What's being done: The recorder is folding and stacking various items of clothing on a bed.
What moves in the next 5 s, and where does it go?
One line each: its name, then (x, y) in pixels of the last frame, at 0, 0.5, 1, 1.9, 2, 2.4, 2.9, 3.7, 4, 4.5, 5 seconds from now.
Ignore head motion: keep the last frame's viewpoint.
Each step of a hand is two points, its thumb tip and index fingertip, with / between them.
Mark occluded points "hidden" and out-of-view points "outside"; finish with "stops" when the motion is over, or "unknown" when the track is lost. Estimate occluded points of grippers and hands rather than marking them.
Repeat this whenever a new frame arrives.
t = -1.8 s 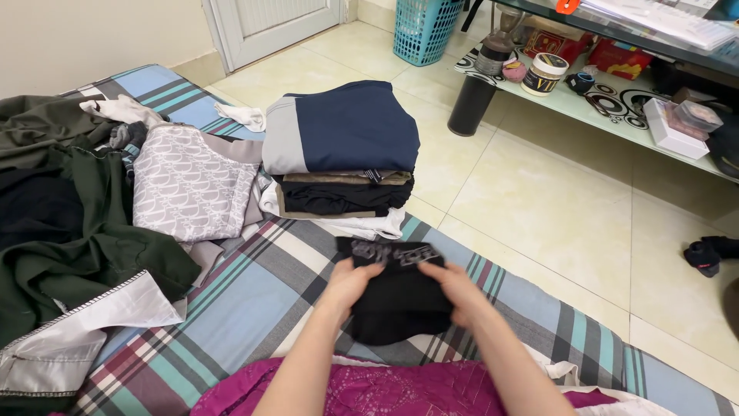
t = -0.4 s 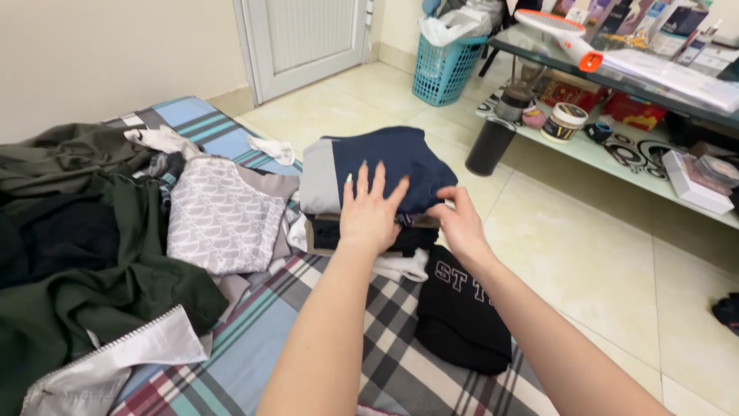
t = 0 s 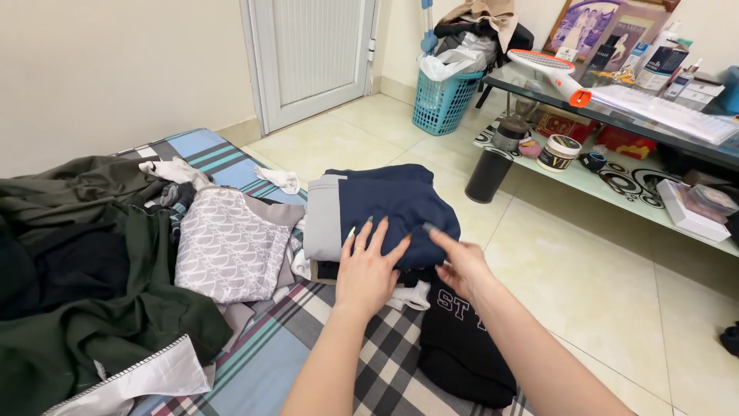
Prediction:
navy garment with gray band: (381, 217) (381, 217) (378, 245) (494, 370) (508, 378) (492, 336) (461, 347) stops
folded gray shirt: hidden hidden (380, 206) (380, 206) (380, 206) (380, 206) (380, 206) (373, 204) (370, 209) (375, 220) (377, 221)
left hand: (394, 273)/(409, 236) (362, 236)/(360, 268) (347, 235)/(347, 237) (480, 306)/(485, 313) (480, 321)/(482, 327) (470, 302)/(442, 280) (440, 309)/(450, 275) (397, 237)/(394, 208) (391, 248)/(388, 219) (386, 269)/(388, 240) (337, 230)/(301, 248)
right hand: (434, 232)/(440, 246) (431, 235)/(434, 246) (436, 268)/(439, 272) (525, 364)/(504, 361) (533, 369)/(511, 372) (516, 327)/(496, 325) (481, 321)/(509, 295) (441, 264)/(440, 251) (447, 247)/(431, 255) (416, 256)/(421, 261) (422, 256)/(426, 262)

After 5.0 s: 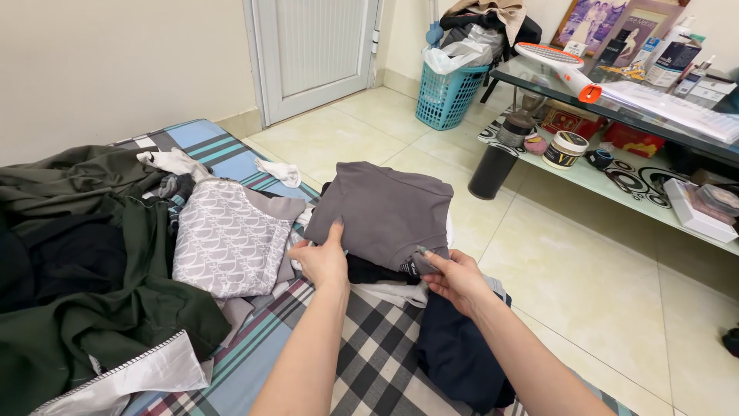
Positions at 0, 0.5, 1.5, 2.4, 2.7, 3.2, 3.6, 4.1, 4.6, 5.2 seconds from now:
folded gray shirt: (383, 217) (392, 218) (536, 366) (487, 327) stops
folded white garment: (454, 215) (454, 215) (454, 215) (454, 215) (454, 215) (393, 214) (424, 256) (440, 309) (516, 367) (486, 319)
left hand: (342, 225)/(305, 243) (383, 216)/(377, 216) (460, 344)/(451, 338) (425, 268)/(439, 228) (434, 250)/(443, 179) (410, 238)/(413, 218) (446, 321)/(444, 284) (391, 292)/(401, 283) (466, 289)/(492, 299) (458, 317)/(425, 285)
right hand: (428, 252)/(431, 258) (442, 256)/(438, 263) (528, 333)/(504, 340) (475, 286)/(518, 248) (436, 269)/(466, 220) (445, 260)/(446, 247) (443, 263)/(437, 256) (468, 319)/(455, 304) (535, 343)/(503, 324) (495, 313)/(503, 300)

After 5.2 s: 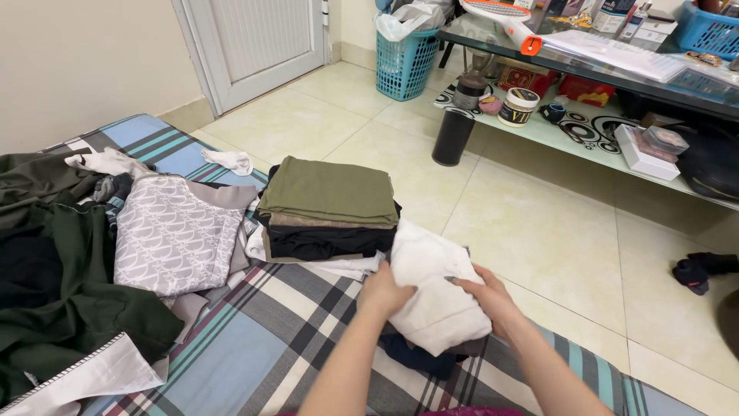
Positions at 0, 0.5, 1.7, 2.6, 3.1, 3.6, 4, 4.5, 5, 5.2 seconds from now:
folded white garment: (436, 287) (432, 289) (418, 324) stops
folded olive green garment: (330, 192) (330, 192) (330, 191) (379, 245) (459, 249) (437, 281) stops
tan patterned garment with cartoon patch: (306, 220) (306, 220) (306, 220) (306, 220) (306, 220) (306, 220) (306, 220) (326, 197) stops
left hand: (420, 289)/(388, 263) (396, 265)/(399, 222) (353, 214)/(352, 195) (357, 244)/(349, 232) (439, 229)/(441, 208) (409, 254)/(406, 215) (373, 238)/(361, 200) (366, 222)/(361, 211) (362, 223)/(353, 196) (356, 224)/(353, 200)
right hand: (456, 281)/(466, 268) (449, 268)/(444, 249) (409, 236)/(408, 226) (426, 250)/(414, 243) (487, 254)/(470, 246) (453, 271)/(495, 236) (406, 250)/(427, 211) (400, 247)/(409, 223) (390, 265)/(399, 240) (418, 239)/(408, 232)

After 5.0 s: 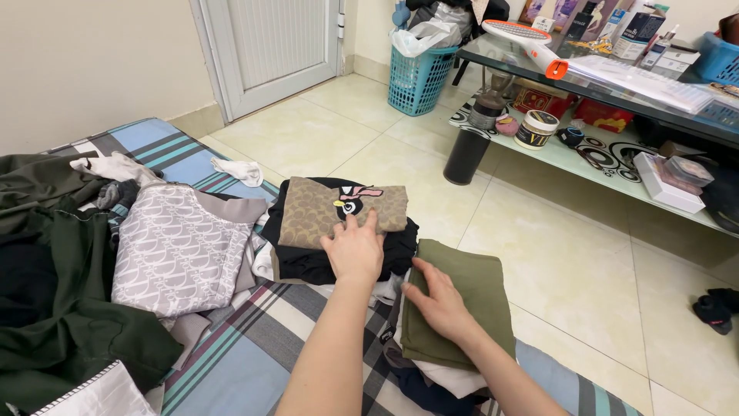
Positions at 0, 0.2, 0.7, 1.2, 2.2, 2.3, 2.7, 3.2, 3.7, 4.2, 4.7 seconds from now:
tan patterned garment with cartoon patch: (343, 214) (350, 213) (394, 244) (397, 267) (469, 313) (467, 311) (458, 305) stops
black garment with gathered waistband: (312, 261) (312, 261) (312, 261) (312, 261) (312, 261) (312, 261) (312, 261) (345, 228) (339, 229) (342, 224) (331, 216)
left hand: (379, 239)/(370, 211) (374, 241)/(371, 216) (401, 285)/(415, 260) (373, 269)/(377, 266) (440, 299)/(417, 283) (439, 294)/(413, 282) (398, 249)/(379, 206) (370, 243)/(367, 230) (340, 228)/(344, 238) (387, 267)/(344, 199) (336, 206)/(329, 209)
right hand: (407, 286)/(416, 259) (438, 260)/(426, 251) (449, 242)/(414, 252) (436, 272)/(422, 263) (487, 301)/(502, 287) (481, 299)/(510, 280) (440, 261)/(458, 224) (427, 240)/(428, 228) (410, 228)/(429, 216) (387, 216)/(390, 212) (427, 218)/(386, 256)

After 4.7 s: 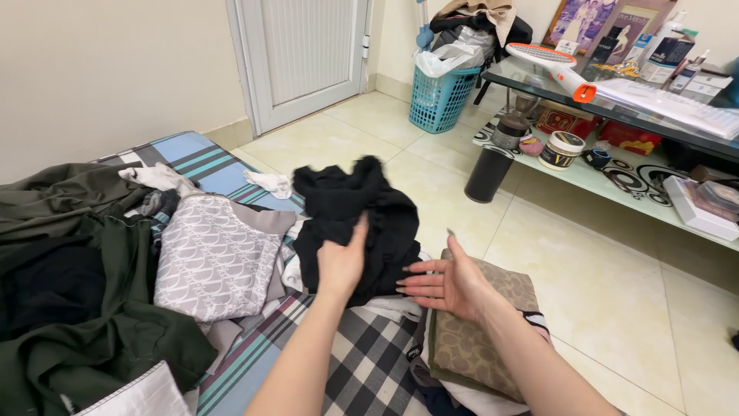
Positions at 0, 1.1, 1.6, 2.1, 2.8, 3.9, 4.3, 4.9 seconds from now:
black garment with gathered waistband: (358, 229) (482, 277) (502, 349) (541, 343) (534, 291) (497, 334) (507, 320) (507, 320)
black garment with green tag: hidden (359, 262) (359, 262) (359, 262) (359, 262) (359, 262) (359, 262) (356, 236)
left hand: (364, 219)/(355, 222) (402, 249)/(459, 245) (488, 306)/(496, 301) (497, 252)/(506, 254) (499, 260)/(481, 225) (442, 284)/(425, 276) (370, 291)/(374, 241) (357, 254)/(362, 247)
right hand: (452, 234)/(410, 270) (536, 273)/(502, 261) (597, 236)/(572, 217) (590, 285)/(525, 279) (539, 287)/(517, 285) (464, 288)/(481, 262) (414, 255)/(418, 228) (393, 278)/(383, 241)

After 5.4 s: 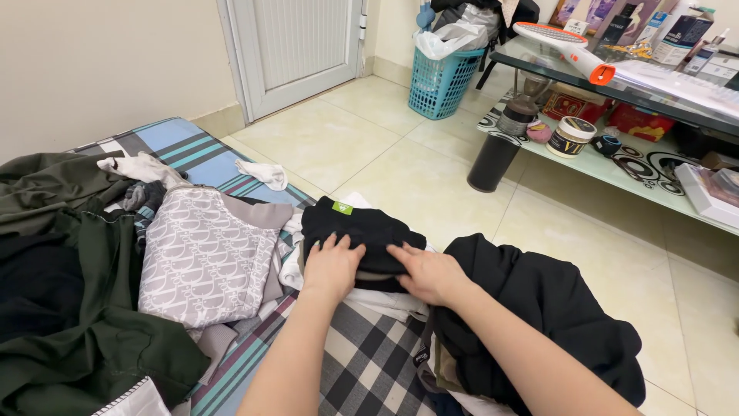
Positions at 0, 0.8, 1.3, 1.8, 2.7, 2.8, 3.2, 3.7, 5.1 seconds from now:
black garment with green tag: (361, 237) (356, 238) (357, 243) (356, 242) (351, 265) stops
left hand: (346, 268)/(362, 245) (343, 256)/(353, 232) (363, 280)/(305, 275) (357, 254)/(340, 282) (377, 277)/(309, 258) (431, 271)/(376, 244) (492, 261)/(457, 254) (497, 264)/(480, 290) (465, 284)/(477, 289)
right hand: (406, 284)/(390, 246) (401, 284)/(389, 242) (406, 303)/(387, 246) (400, 294)/(387, 245) (437, 271)/(432, 210) (478, 283)/(478, 216) (523, 390)/(512, 293) (584, 321)/(560, 303) (562, 279)/(554, 237)

